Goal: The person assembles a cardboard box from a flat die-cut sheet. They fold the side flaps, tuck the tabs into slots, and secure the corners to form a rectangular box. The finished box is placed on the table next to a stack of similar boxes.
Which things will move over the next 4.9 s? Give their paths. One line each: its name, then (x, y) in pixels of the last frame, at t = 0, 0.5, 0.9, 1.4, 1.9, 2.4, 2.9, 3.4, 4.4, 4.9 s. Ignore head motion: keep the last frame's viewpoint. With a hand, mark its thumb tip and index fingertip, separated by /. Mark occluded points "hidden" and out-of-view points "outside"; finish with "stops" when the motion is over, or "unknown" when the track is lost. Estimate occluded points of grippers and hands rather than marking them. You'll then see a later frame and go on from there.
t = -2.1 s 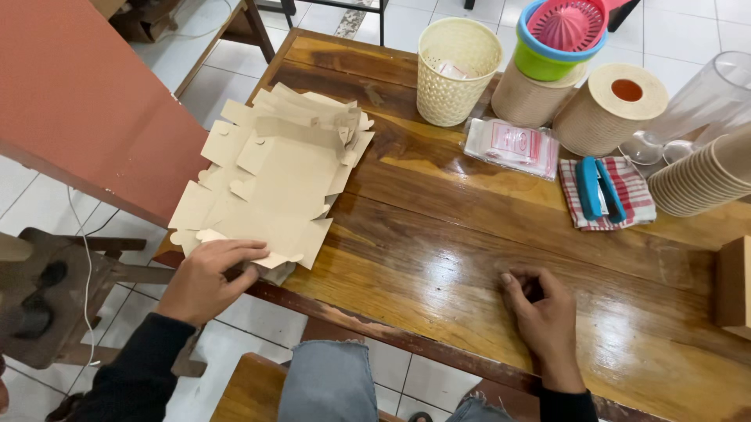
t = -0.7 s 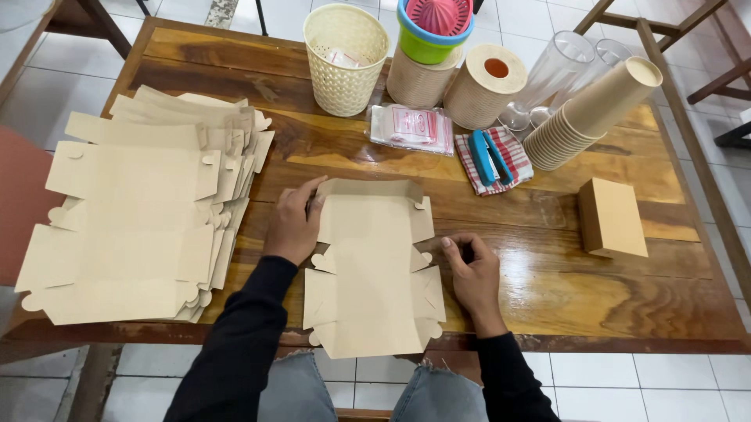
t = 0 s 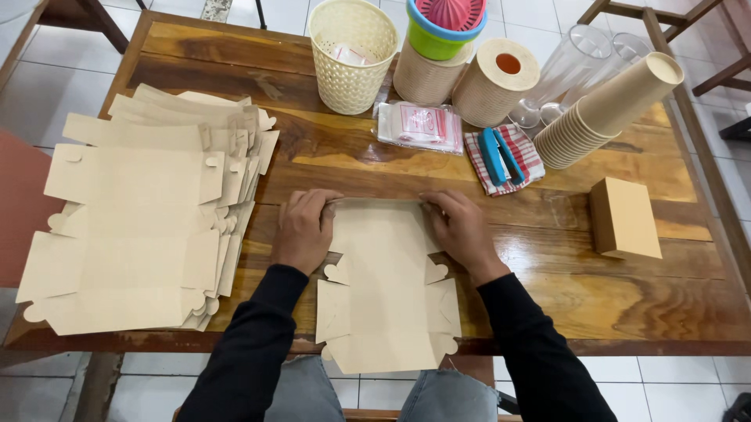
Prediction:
die-cut cardboard box sheet: (385, 281) (383, 284) (391, 286) (389, 286) (390, 289) (393, 290) (392, 290) (393, 290) (391, 270) (397, 253)
left hand: (330, 209)/(340, 201) (329, 204)/(342, 205) (351, 221)/(350, 214) (356, 225)/(373, 219) (373, 224)/(371, 216) (372, 222)/(368, 213) (373, 226)/(371, 213) (364, 233)/(348, 209) (361, 253)/(344, 211) (367, 257)/(364, 239)
right hand: (429, 206)/(418, 194) (432, 206)/(423, 205) (437, 231)/(430, 230) (384, 207)/(400, 206) (396, 207)/(408, 204) (413, 210)/(422, 206) (405, 207)/(426, 205) (424, 207)/(437, 205) (419, 200)/(418, 197) (430, 185)/(433, 179)

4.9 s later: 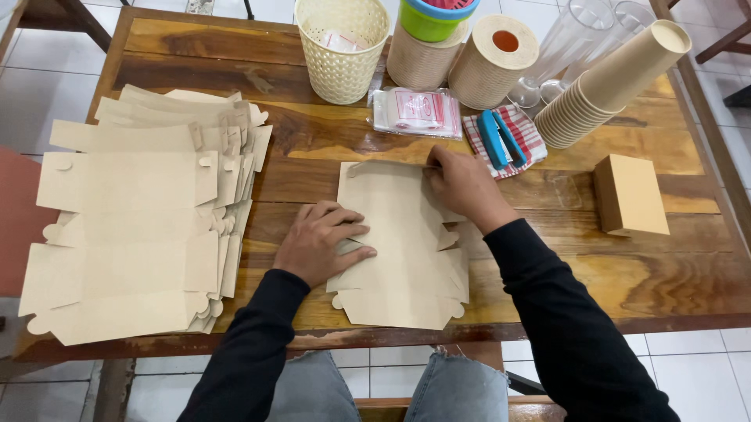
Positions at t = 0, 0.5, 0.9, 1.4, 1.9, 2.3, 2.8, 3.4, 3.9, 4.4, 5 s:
die-cut cardboard box sheet: (399, 244) (398, 244) (394, 258) (393, 263) (394, 265) (397, 265) (402, 267) (402, 266) (398, 263) (393, 260) (403, 243)
left hand: (369, 249)/(365, 231) (364, 242)/(356, 230) (317, 217)/(321, 220) (363, 250)/(364, 226) (367, 251)/(371, 218) (377, 245)/(374, 218) (384, 247)/(391, 222) (377, 245)/(371, 213) (361, 243)/(345, 199) (354, 240)/(340, 198) (378, 297)/(377, 267)
right hand: (429, 173)/(432, 166) (448, 195)/(430, 181) (443, 260)/(429, 245) (407, 304)/(414, 268) (382, 215)/(398, 213) (408, 213)/(421, 206) (419, 214)/(426, 209) (430, 213)/(446, 209) (426, 228)/(445, 214) (414, 277)/(403, 223) (420, 188)/(411, 164)

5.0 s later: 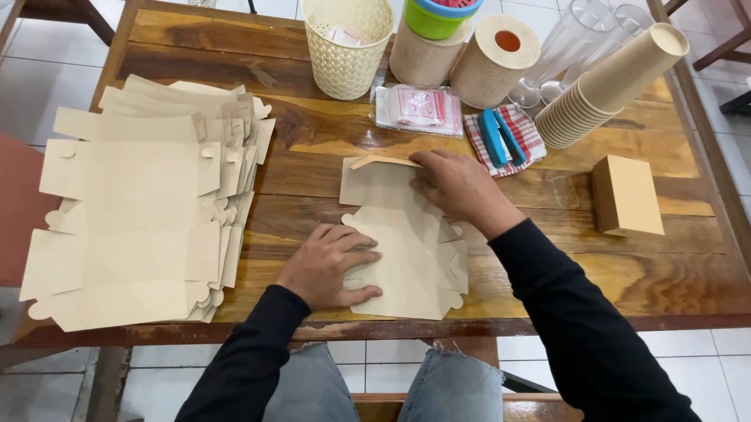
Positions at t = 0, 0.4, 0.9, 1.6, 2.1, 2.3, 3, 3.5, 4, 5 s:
die-cut cardboard box sheet: (402, 238) (401, 217) (394, 246) (400, 261) stops
left hand: (377, 291)/(376, 261) (378, 270)/(377, 243) (370, 267)/(367, 240) (375, 260)/(376, 229) (371, 245)/(368, 228) (374, 214)/(366, 212) (362, 208)/(356, 194) (385, 211)/(360, 190) (364, 208)/(353, 190) (336, 219)/(347, 204)
right hand: (420, 184)/(412, 160) (433, 166)/(410, 144) (443, 265)/(415, 253) (403, 321)/(410, 281) (403, 225)/(408, 210) (389, 212)/(410, 212) (422, 206)/(437, 200) (404, 208)/(431, 197) (430, 207)/(443, 196) (429, 205)/(442, 200)

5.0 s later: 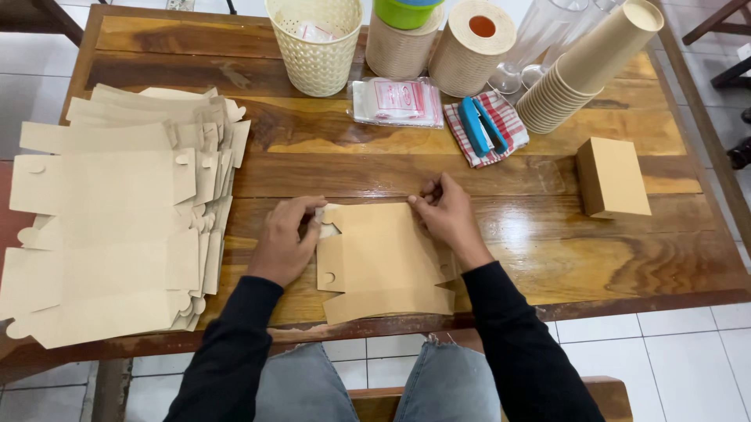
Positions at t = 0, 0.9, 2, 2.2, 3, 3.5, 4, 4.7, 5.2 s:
die-cut cardboard box sheet: (383, 260) (369, 235) (377, 209) (378, 202) (381, 279) (381, 293) (389, 290) stops
left hand: (315, 221)/(326, 206) (309, 228)/(317, 179) (357, 259)/(353, 254) (357, 257)/(358, 256) (365, 279)/(364, 257) (333, 279)/(348, 258) (377, 248)/(370, 231) (380, 254)/(369, 224) (375, 255)/(349, 222)
right hand: (410, 201)/(424, 195) (383, 247)/(377, 188) (402, 157)/(385, 136) (408, 146)/(387, 130) (416, 320)/(390, 298) (432, 351)/(396, 325) (420, 369)/(392, 337) (378, 219)/(392, 218) (406, 220)/(419, 216)

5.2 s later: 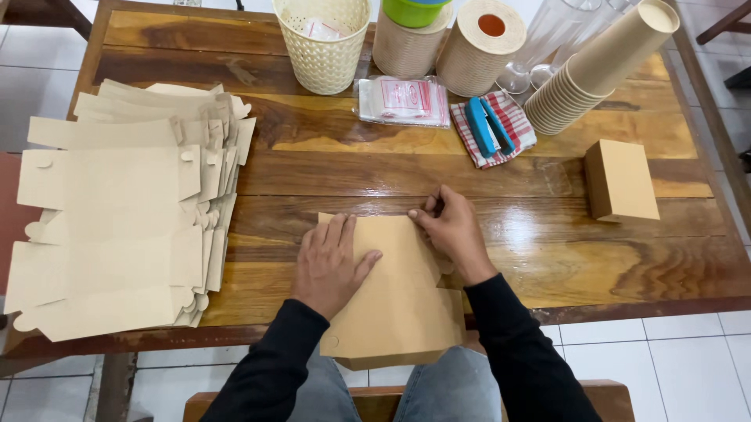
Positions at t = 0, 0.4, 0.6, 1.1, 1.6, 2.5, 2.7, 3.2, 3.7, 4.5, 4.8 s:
die-cut cardboard box sheet: (392, 291) (392, 291) (392, 291) (388, 290) (386, 289) (415, 242) (399, 215) (371, 202) (371, 223) (408, 248) (418, 255)
left hand: (379, 252)/(353, 219) (380, 257)/(372, 220) (380, 258)/(357, 218) (356, 260)/(332, 216) (343, 250)/(341, 215) (298, 259)/(331, 210) (337, 259)/(320, 215) (343, 261)/(307, 196) (348, 274)/(349, 251) (285, 226)/(292, 220) (340, 243)/(312, 212)
right hand: (410, 218)/(424, 213) (391, 216)/(418, 207) (409, 217)/(429, 207) (416, 216)/(433, 211) (410, 375)/(409, 303) (460, 256)/(493, 198) (457, 187)/(486, 145) (413, 148)/(432, 111) (367, 209)/(383, 169) (431, 288)/(390, 240) (460, 285)/(400, 257)

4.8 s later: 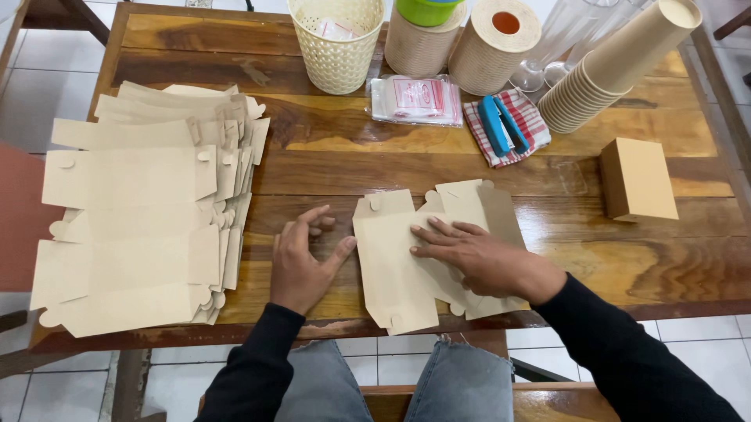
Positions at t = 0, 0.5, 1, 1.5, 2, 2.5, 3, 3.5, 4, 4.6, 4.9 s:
left hand: (354, 242)/(327, 212) (358, 243)/(345, 206) (351, 217)/(357, 177) (357, 229)/(365, 212) (362, 235)/(363, 213) (359, 238)/(353, 201) (360, 237)/(354, 206) (361, 238)/(346, 204) (356, 237)/(351, 226) (365, 243)/(367, 228) (362, 243)/(365, 204)
right hand: (474, 284)/(414, 256) (427, 309)/(412, 256) (410, 293)/(412, 244) (410, 294)/(412, 245) (395, 229)/(396, 228) (364, 205)/(386, 201) (365, 206)/(388, 203) (374, 204)/(391, 200) (416, 229)/(429, 210) (407, 226)/(387, 172) (408, 226)/(394, 209)

